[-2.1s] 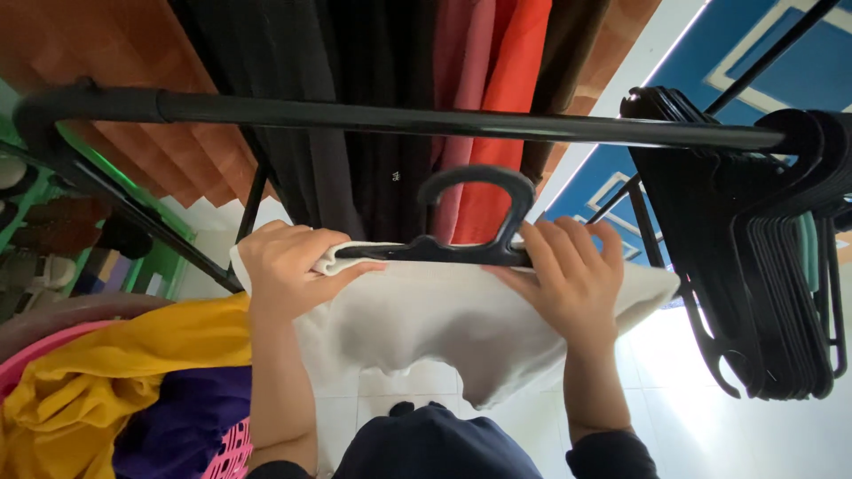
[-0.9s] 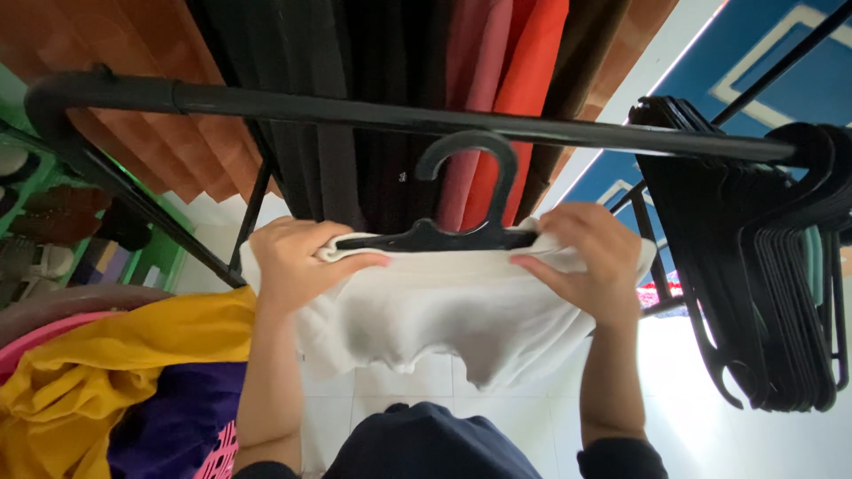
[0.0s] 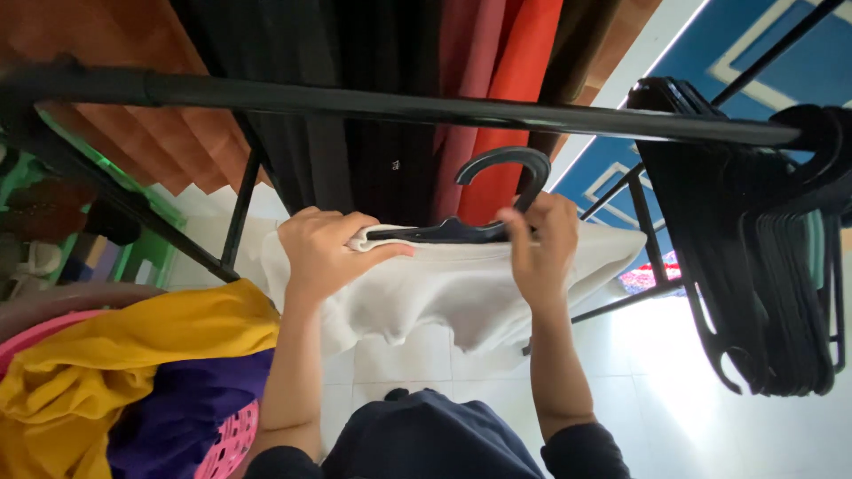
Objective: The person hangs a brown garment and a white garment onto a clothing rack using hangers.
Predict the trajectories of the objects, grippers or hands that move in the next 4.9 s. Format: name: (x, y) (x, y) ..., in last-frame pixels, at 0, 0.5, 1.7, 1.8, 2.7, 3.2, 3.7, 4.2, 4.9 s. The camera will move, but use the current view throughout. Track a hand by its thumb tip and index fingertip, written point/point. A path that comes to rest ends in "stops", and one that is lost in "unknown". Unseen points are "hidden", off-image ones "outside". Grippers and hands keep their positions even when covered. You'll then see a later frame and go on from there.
white sweater: (446, 285) (449, 290) (469, 283) (462, 276) (487, 292) (471, 287) (465, 309) (459, 304) (427, 273)
black plastic hanger: (477, 230) (493, 241) (544, 229) (537, 225) (535, 250) (554, 245) (460, 255) (465, 246) (417, 211)
left hand: (412, 251)/(373, 231) (433, 241)/(395, 233) (342, 260)/(329, 250) (333, 240)/(326, 233) (353, 295)/(354, 258) (321, 255)/(316, 245) (448, 263)/(431, 232) (445, 248)/(421, 238) (398, 220)/(375, 215)
right hand: (485, 222)/(506, 211) (554, 201)/(540, 193) (621, 196)/(616, 185) (620, 200)/(614, 190) (605, 225)/(599, 213) (645, 233)/(639, 217) (488, 246)/(493, 237) (512, 275)/(619, 214) (542, 248)/(556, 238)

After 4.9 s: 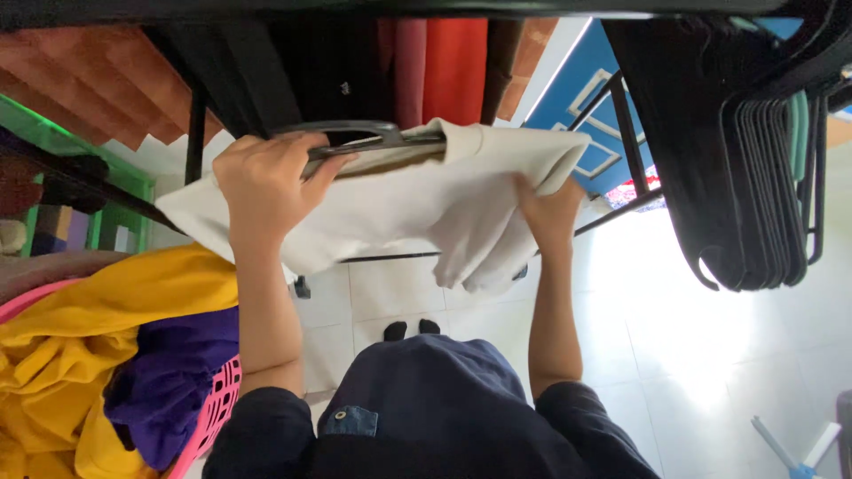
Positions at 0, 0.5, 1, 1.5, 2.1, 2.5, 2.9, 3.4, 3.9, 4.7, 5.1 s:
white sweater: (393, 213) (411, 233) (462, 252) (536, 276) (542, 279) (532, 225) (542, 178) (561, 50) outside outside outside
black plastic hanger: (366, 142) (441, 182) (519, 204) (589, 235) (639, 244) (598, 160) (564, 71) outside outside outside hidden
left hand: (346, 155)/(318, 151) (405, 178)/(388, 169) (475, 202)/(466, 180) (511, 205)/(524, 155) (553, 142)/(579, 86) (501, 107)/(505, 54) (520, 12)/outside outside outside outside (487, 36)/(478, 10)
right hand: (517, 176)/(532, 163) (496, 208)/(532, 171) (523, 210)/(551, 196) (607, 244)/(641, 242) (652, 272)/(679, 281) (613, 195)/(639, 181) (591, 127)/(603, 107) outside outside outside outside

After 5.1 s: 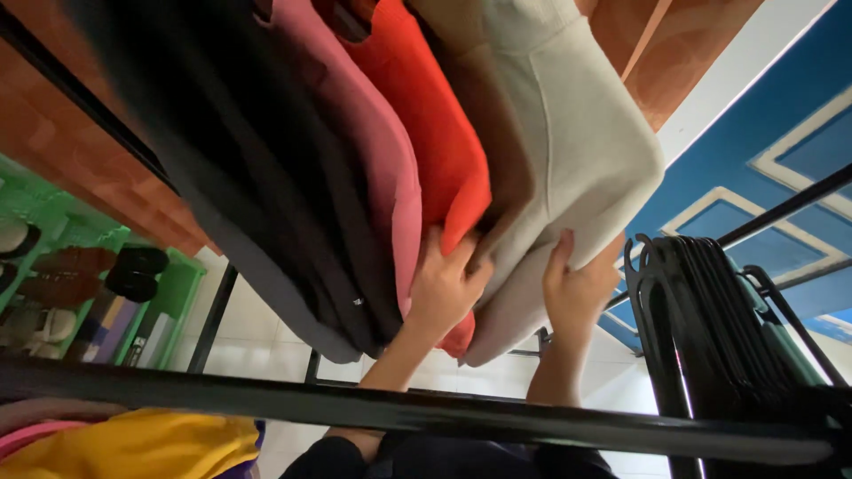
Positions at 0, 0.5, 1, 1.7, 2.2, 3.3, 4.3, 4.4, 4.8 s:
white sweater: (572, 166) (596, 177) (573, 206) (574, 221) (574, 221) (572, 310) outside stops
left hand: (484, 263)/(476, 240) (461, 298)/(466, 266) (420, 343)/(425, 323) (442, 345)/(428, 311) (467, 303)/(453, 300) (480, 431)/(474, 395) (408, 334)/(384, 307) (401, 338)/(395, 331) (365, 381)/(367, 376)
right hand: (566, 234)/(598, 216) (547, 302)/(593, 280) (468, 323)/(485, 314) (486, 397)/(500, 364) (516, 430)/(508, 405) (535, 376)/(545, 394) (500, 390)/(525, 369) stops

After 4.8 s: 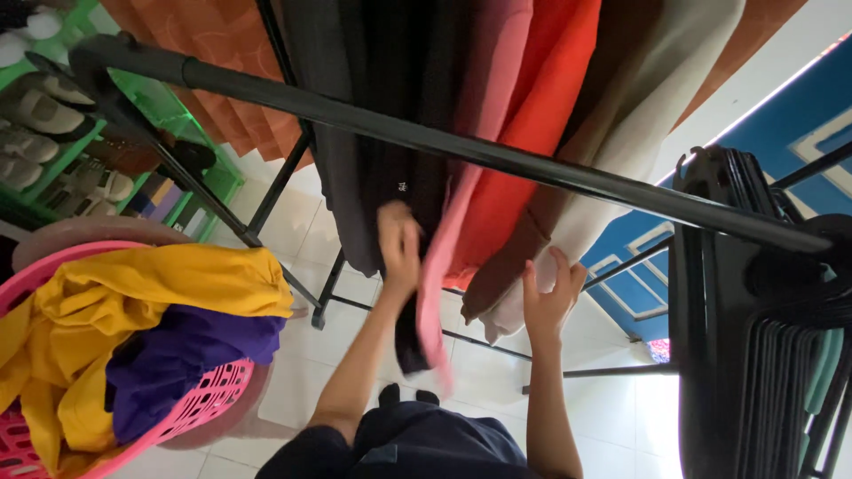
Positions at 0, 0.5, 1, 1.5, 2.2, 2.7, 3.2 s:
left hand: (414, 223)/(415, 223) (414, 219)/(401, 216) (415, 215)/(406, 204) (392, 188)/(384, 186) (344, 177)/(325, 169) (340, 243)/(319, 228) (407, 298)/(389, 283)
right hand: (528, 264)/(552, 249) (524, 265)/(547, 245) (522, 263)/(546, 243) (514, 270)/(538, 244) (512, 262)/(549, 243) (508, 260)/(549, 244) (514, 257)/(563, 242)

